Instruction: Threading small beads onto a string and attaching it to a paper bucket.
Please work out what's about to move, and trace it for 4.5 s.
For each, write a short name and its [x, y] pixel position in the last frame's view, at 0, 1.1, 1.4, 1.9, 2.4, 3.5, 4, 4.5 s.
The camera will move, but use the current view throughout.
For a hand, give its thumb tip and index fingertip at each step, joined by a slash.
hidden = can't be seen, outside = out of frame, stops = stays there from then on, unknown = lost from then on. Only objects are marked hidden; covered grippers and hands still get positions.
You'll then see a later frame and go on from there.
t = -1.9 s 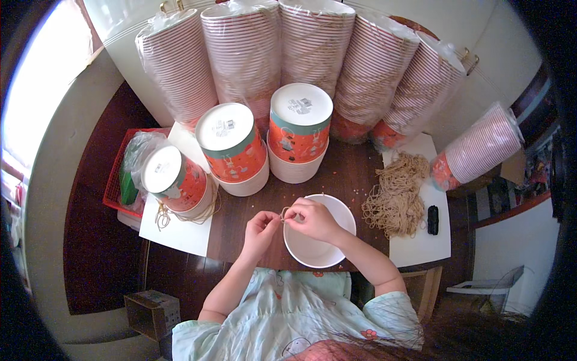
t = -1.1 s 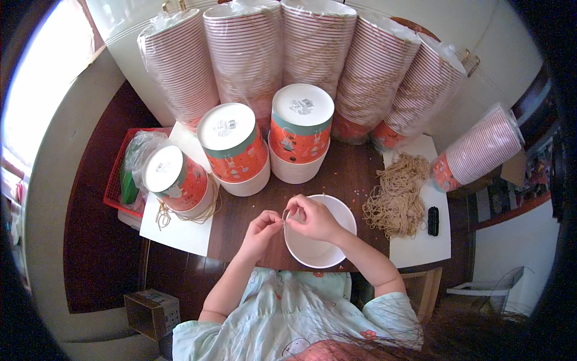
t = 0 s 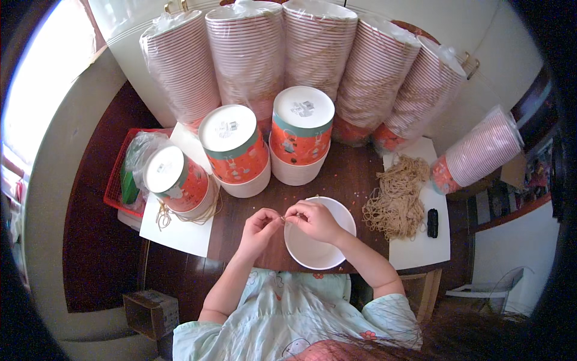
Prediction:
piece of tan twine: [284, 218] [287, 216] [288, 216] [287, 217] [287, 217] [291, 220] [334, 234] [369, 258]
left hand: [279, 222]/[279, 219] [282, 220]/[283, 219] [283, 219]/[284, 218] [285, 220]/[282, 215] [283, 223]/[280, 216] [280, 225]/[280, 223] [282, 228]/[282, 227] [306, 202]/[313, 192]
right hand: [289, 219]/[290, 215] [291, 216]/[291, 213] [292, 216]/[293, 213] [292, 215]/[293, 214] [290, 216]/[290, 200] [298, 220]/[302, 206] [384, 240]/[381, 240] [405, 284]/[393, 282]

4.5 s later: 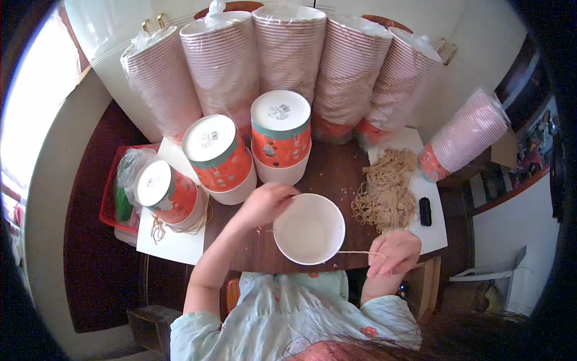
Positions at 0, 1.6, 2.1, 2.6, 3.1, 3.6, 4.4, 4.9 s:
orange paper bucket with white inside: [309, 228] [310, 209] [311, 211] stops
piece of tan twine: [353, 252] [325, 241] [326, 243] stops
left hand: [290, 203]/[296, 193] [285, 228]/[277, 220] stops
right hand: [394, 274]/[382, 273] [288, 224]/[286, 223] [288, 223]/[288, 220] [287, 225]/[287, 223] [286, 224]/[287, 223] [289, 222]/[289, 221] [285, 224]/[285, 223] [286, 223]/[287, 218]

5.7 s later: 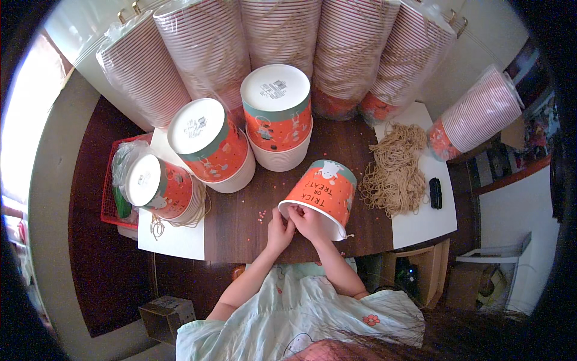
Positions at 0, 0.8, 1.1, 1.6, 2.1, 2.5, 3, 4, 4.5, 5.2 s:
piece of tan twine: [335, 232] [345, 221] [341, 201] [326, 182] [315, 192] [326, 180] [323, 185] stops
left hand: [293, 216]/[284, 208] [280, 214]/[288, 209] [293, 220]/[293, 213] [286, 224]/[288, 226] [273, 216]/[272, 217] [295, 219]/[296, 214] [285, 217]/[286, 216] [279, 220]/[273, 211] [278, 225]/[277, 218] [275, 218]/[277, 212]
right hand: [290, 208]/[291, 205] [290, 211]/[290, 210] [298, 217]/[297, 215] [307, 227]/[308, 222] [305, 222]/[302, 214] [305, 215]/[300, 216] [299, 221]/[300, 217] [288, 219]/[289, 217] stops

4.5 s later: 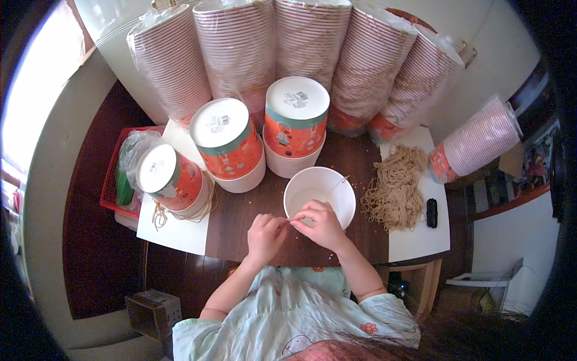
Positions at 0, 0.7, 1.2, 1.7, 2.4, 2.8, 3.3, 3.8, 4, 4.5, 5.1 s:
piece of tan twine: [330, 192] [331, 192] [331, 192] [331, 195] [332, 196] [331, 197] [332, 197] [332, 197] [332, 195] [320, 211] [321, 216]
right hand: [294, 224]/[297, 221] [295, 222]/[297, 219] [296, 221]/[299, 217] [295, 231]/[295, 222] [298, 221]/[299, 219] [299, 220]/[299, 219] [298, 219]/[299, 218] [301, 220]/[302, 220] [300, 220]/[300, 219] [315, 208]/[323, 201] [325, 214]/[330, 207]

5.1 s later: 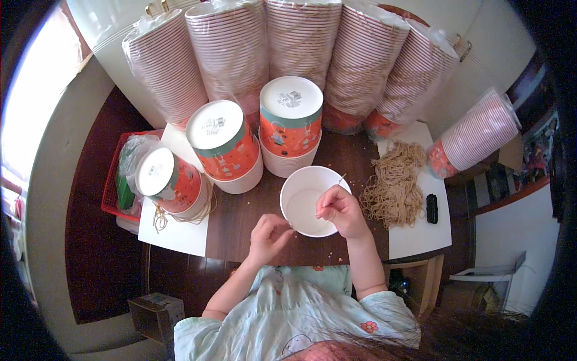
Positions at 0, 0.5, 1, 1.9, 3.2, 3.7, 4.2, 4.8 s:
orange paper bucket with white inside: [316, 201] [316, 201] [316, 201] [304, 222] [168, 175] stops
piece of tan twine: [317, 214] [319, 211] [324, 210] [319, 241] hidden hidden hidden hidden
orange paper bucket with white inside: [222, 140] [222, 140] [222, 140] [222, 140] [222, 140] [220, 141] [216, 129] [298, 186]
left hand: [291, 230]/[286, 222] [284, 227]/[282, 226] [283, 225]/[281, 223] [268, 231]/[264, 234] [155, 204]/[141, 197] [171, 195]/[160, 185] [174, 195]/[158, 181] [231, 209]/[228, 182]
right hand: [321, 212]/[326, 205] [326, 203]/[331, 199] [340, 202]/[345, 198] [305, 285]/[306, 281] [208, 230]/[197, 223] [219, 157]/[216, 132] [216, 144]/[221, 127] [346, 175]/[330, 166]

